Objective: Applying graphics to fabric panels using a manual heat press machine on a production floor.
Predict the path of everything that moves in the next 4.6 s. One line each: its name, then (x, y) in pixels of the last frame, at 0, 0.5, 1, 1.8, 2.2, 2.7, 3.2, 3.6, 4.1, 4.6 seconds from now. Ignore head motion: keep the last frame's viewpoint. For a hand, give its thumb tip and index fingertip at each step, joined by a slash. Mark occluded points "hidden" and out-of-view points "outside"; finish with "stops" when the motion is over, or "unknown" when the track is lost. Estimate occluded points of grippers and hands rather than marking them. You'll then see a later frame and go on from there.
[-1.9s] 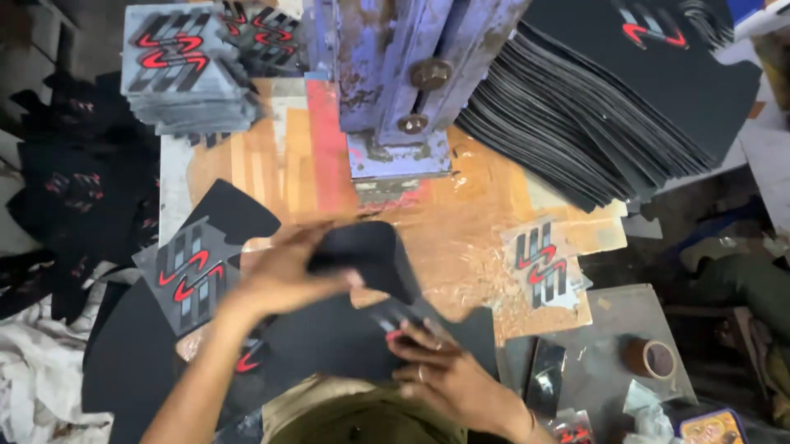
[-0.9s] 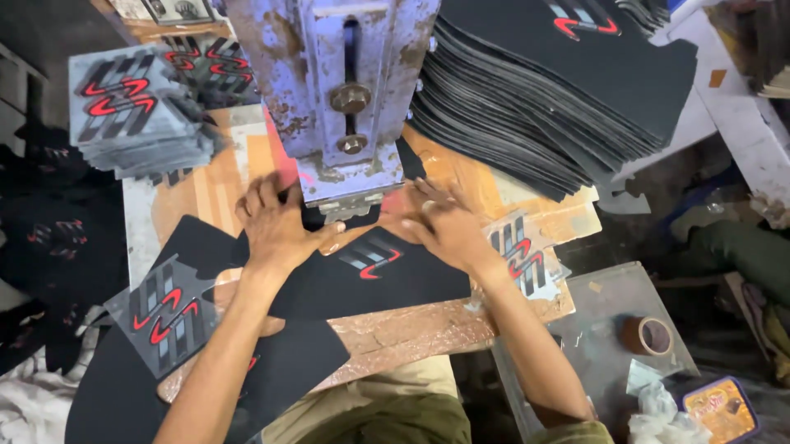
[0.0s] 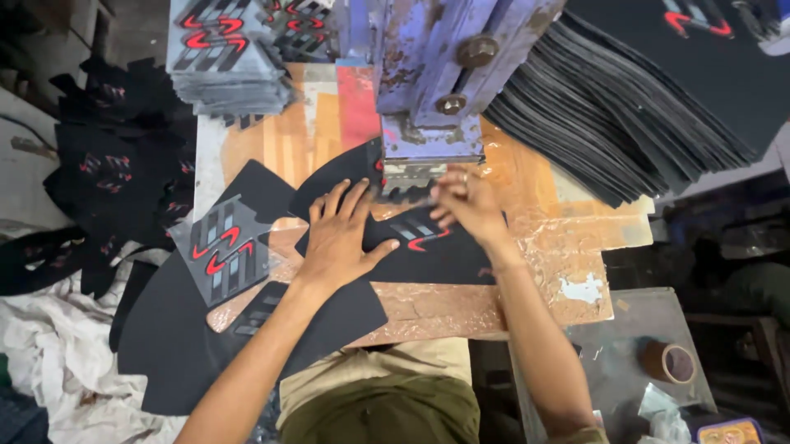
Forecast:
black fabric shoe panel: (191, 348) (191, 348) (191, 348) (244, 364) (216, 360) (275, 328) hidden hidden hidden hidden
black fabric shoe panel: (346, 228) (342, 228) (348, 224) (339, 204) (339, 204) (339, 204) (339, 204) (337, 221) (234, 316) (174, 346)
black fabric shoe panel: (697, 55) (697, 55) (697, 55) (697, 55) (697, 55) (697, 55) (697, 55) (697, 55) (710, 30) (368, 234)
red and grey logo transfer sheet: (222, 250) (222, 250) (222, 250) (247, 270) (273, 376) (457, 264) (522, 251) (543, 276) (578, 273) (578, 273)
red and grey logo transfer sheet: (407, 195) (411, 189) (407, 189) hidden hidden hidden hidden hidden (259, 230) (217, 241)
left hand: (390, 249)/(376, 192) (396, 239)/(375, 182) (396, 238)/(376, 182) (235, 267)/(201, 254) (259, 422)/(261, 417) (312, 326)/(298, 278) (193, 226)/(168, 200) (350, 152)/(330, 112) (239, 246)/(207, 239) (309, 211)/(315, 180)
right hand: (439, 198)/(440, 181) (441, 190)/(441, 180) (441, 189)/(439, 182) (343, 260)/(338, 240) (270, 219)/(247, 193) (485, 275)/(487, 285) (544, 283)/(551, 264) (569, 258)/(571, 254) (686, 63)/(697, 39) (490, 319)/(471, 300)

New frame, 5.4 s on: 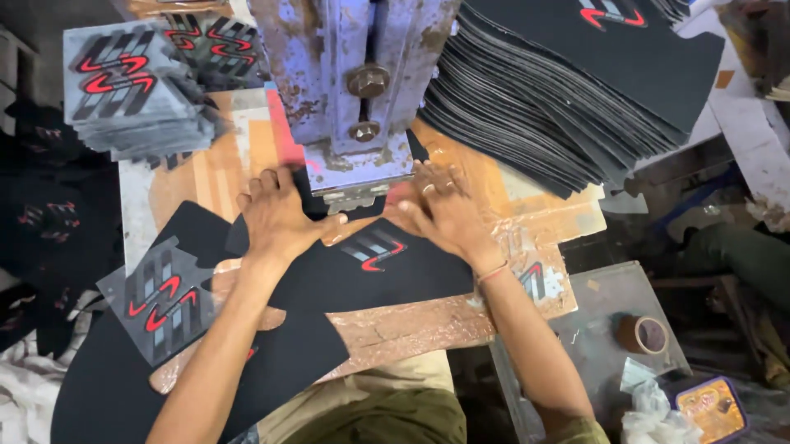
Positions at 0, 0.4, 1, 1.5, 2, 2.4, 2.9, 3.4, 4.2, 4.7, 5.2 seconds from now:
black fabric shoe panel: (136, 407) (136, 407) (136, 407) (136, 407) (136, 407) (136, 407) (222, 414) (222, 401) hidden hidden hidden
black fabric shoe panel: (302, 271) (295, 256) (279, 259) (278, 258) (278, 254) (282, 251) (281, 239) (281, 239) (281, 239) (302, 254) (280, 280)
red and grey logo transfer sheet: (525, 271) (546, 292) (332, 228) (345, 211) (349, 210) (350, 207) hidden hidden hidden hidden (325, 214)
red and grey logo transfer sheet: (160, 302) (160, 302) (160, 302) (160, 302) (160, 302) (160, 302) (201, 311) outside (473, 253) (480, 257) (521, 259)
left hand: (342, 223)/(287, 175) (345, 260)/(332, 220) (342, 269)/(319, 233) (346, 268)/(313, 215) (346, 268)/(317, 213) (324, 266)/(295, 216) (182, 305)/(148, 299) outside unknown
right hand: (402, 210)/(415, 174) (568, 290)/(579, 280) (368, 224)/(364, 211) (386, 206)/(390, 195) (385, 206)/(389, 197) (389, 210)/(392, 198) (268, 285)/(249, 265) (244, 281)/(217, 254) (499, 291)/(497, 282) (475, 262)/(496, 242) (602, 153)/(623, 128)

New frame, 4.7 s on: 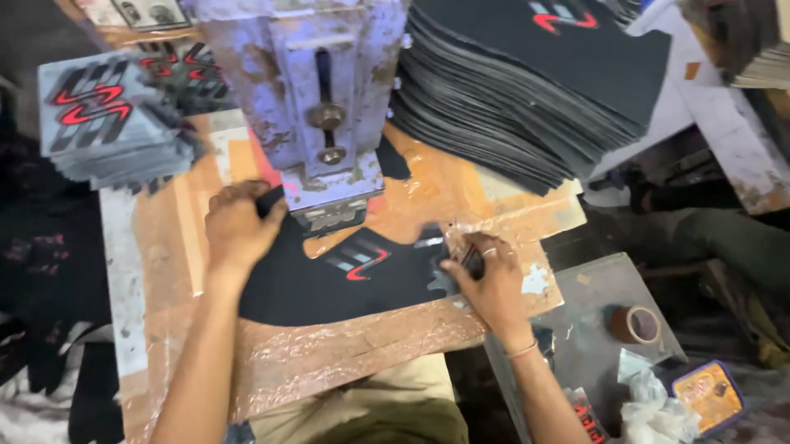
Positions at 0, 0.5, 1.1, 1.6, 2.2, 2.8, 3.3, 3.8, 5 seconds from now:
black fabric shoe panel: (278, 271) (259, 299) (132, 421) outside stops
black fabric shoe panel: (568, 52) (568, 52) (531, 137) (291, 337) (283, 280) (267, 265) (270, 269) (274, 269) (273, 263)
red and grey logo transfer sheet: hidden (299, 229) (126, 339) (140, 339) (140, 339) (140, 339) (140, 339) (140, 339) (167, 331)
red and grey logo transfer sheet: (454, 257) (490, 254) (490, 254) (490, 254) (490, 254) (390, 283) (330, 210) (334, 214) hidden
left hand: (282, 204)/(258, 182) (260, 220)/(241, 204) (197, 320)/(171, 274) (331, 299)/(280, 236) (314, 235)/(270, 196) (323, 275)/(301, 230) (322, 276)/(300, 235) (322, 273)/(291, 229) (190, 295)/(138, 260)
right hand: (451, 262)/(469, 240) (553, 146)/(568, 121) (541, 215)/(530, 188) (394, 282)/(399, 234) (396, 227)/(407, 203) (432, 297)/(424, 283) (362, 205)/(364, 193) (363, 214)/(366, 204) (396, 247)/(396, 238)

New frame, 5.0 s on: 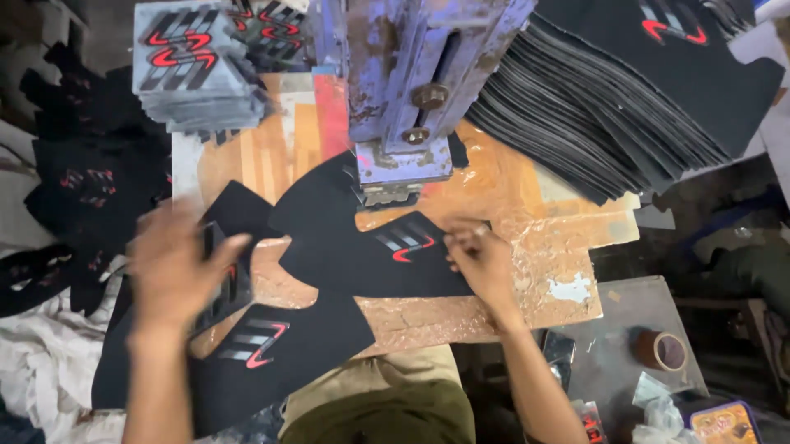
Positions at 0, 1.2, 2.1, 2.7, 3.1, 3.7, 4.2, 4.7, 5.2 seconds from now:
black fabric shoe panel: (173, 376) (245, 368) hidden hidden hidden hidden hidden hidden hidden
black fabric shoe panel: (323, 232) (331, 219) (324, 233) (330, 231) (322, 258) (181, 345) (171, 363) stops
black fabric shoe panel: (673, 68) (673, 68) (673, 68) (673, 68) (645, 59) (722, 124) (336, 315) (337, 245) (324, 237)
red and grey logo transfer sheet: hidden hidden hidden hidden hidden (193, 273) (208, 264) stops
red and grey logo transfer sheet: (179, 48) (179, 48) (181, 49) (507, 267) (557, 267) (557, 267) (557, 267) (557, 267) (558, 281)
left hand: (250, 247)/(209, 205) (280, 271)/(237, 221) (190, 91)/(183, 83) (347, 183)/(318, 139) (332, 183)/(319, 167) (266, 264)/(255, 213) (387, 282)/(352, 217) (380, 207)/(338, 160) (377, 248)/(369, 209)
right hand: (448, 239)/(449, 230) outside/(306, 421) (453, 283)/(455, 278) (529, 281)/(533, 262) (660, 100)/(688, 64) (585, 254)/(581, 238) (459, 276)/(469, 240) (433, 204)/(452, 164) (593, 293)/(607, 288)

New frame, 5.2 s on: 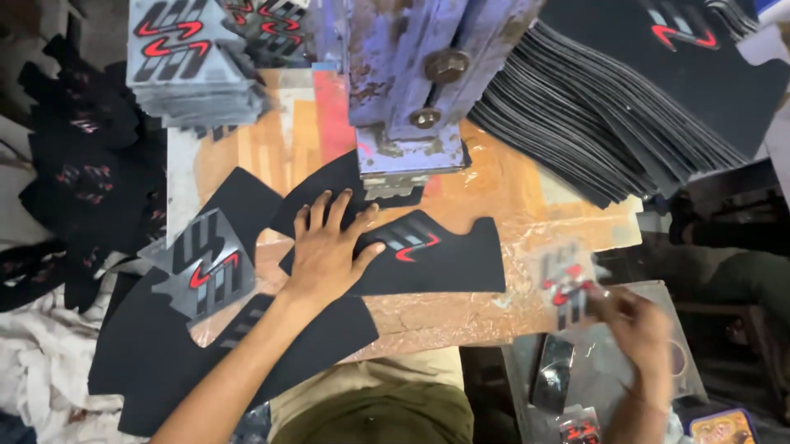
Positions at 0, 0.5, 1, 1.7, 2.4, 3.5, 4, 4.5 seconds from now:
black fabric shoe panel: (167, 368) (167, 368) (167, 368) (167, 368) (171, 384) (174, 371) hidden hidden
black fabric shoe panel: (327, 234) (323, 231) (331, 228) (334, 225) (329, 226) (331, 216) (335, 217) (329, 223)
red and grey logo transfer sheet: (204, 263) (204, 263) (204, 263) (204, 263) (174, 278) hidden hidden hidden
red and grey logo transfer sheet: (565, 286) (380, 268) (397, 195) (393, 188) hidden hidden hidden hidden
red and grey logo transfer sheet: (173, 38) (173, 38) (173, 38) (173, 38) (173, 38) (173, 38) (173, 38) (154, 16)
left hand: (381, 247)/(373, 207) (369, 255)/(372, 200) (382, 242)/(359, 185) (383, 238)/(362, 184) (178, 266)/(156, 250) (157, 276)/(115, 241) (182, 91)/(111, 57) (140, 38)/(132, 30)
right hand: (598, 298)/(613, 293) (420, 286)/(412, 268) (430, 189)/(435, 182) (432, 188)/(429, 179) (468, 272)/(472, 263) (408, 364)/(399, 343) (457, 274)/(462, 266) (451, 276)/(457, 273)

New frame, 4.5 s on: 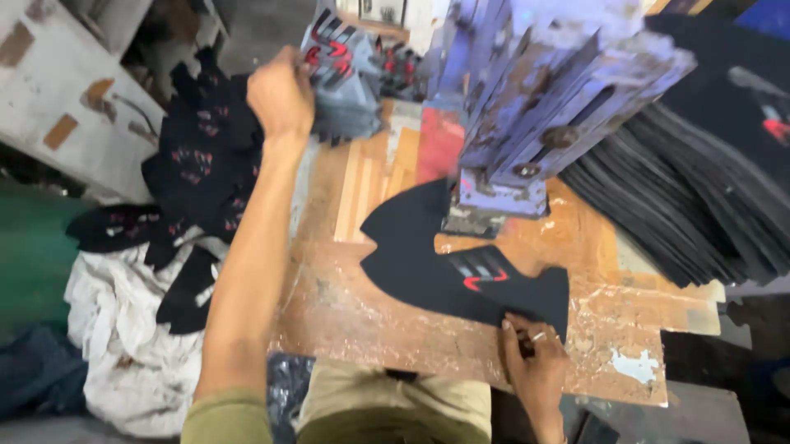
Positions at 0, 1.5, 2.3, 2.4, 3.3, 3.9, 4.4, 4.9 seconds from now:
black fabric shoe panel: (405, 244) (280, 305) (274, 321) stops
black fabric shoe panel: (750, 130) outside (423, 259) (425, 263) (414, 247) (418, 247) stops
red and grey logo transfer sheet: (331, 52) (634, 339) (634, 339) (634, 339) (445, 283) (477, 232) stops
left hand: (301, 62)/(297, 56) (365, 277)/(350, 223) (446, 226)/(427, 167) (450, 232)/(427, 172) (435, 278)/(457, 233) (454, 274)/(446, 219) (457, 268)/(450, 210) (458, 268)/(450, 213)
right hand: (508, 323)/(514, 321) outside (506, 239)/(531, 208) (514, 243)/(538, 213) (487, 318)/(481, 298) (506, 237)/(506, 228) stops

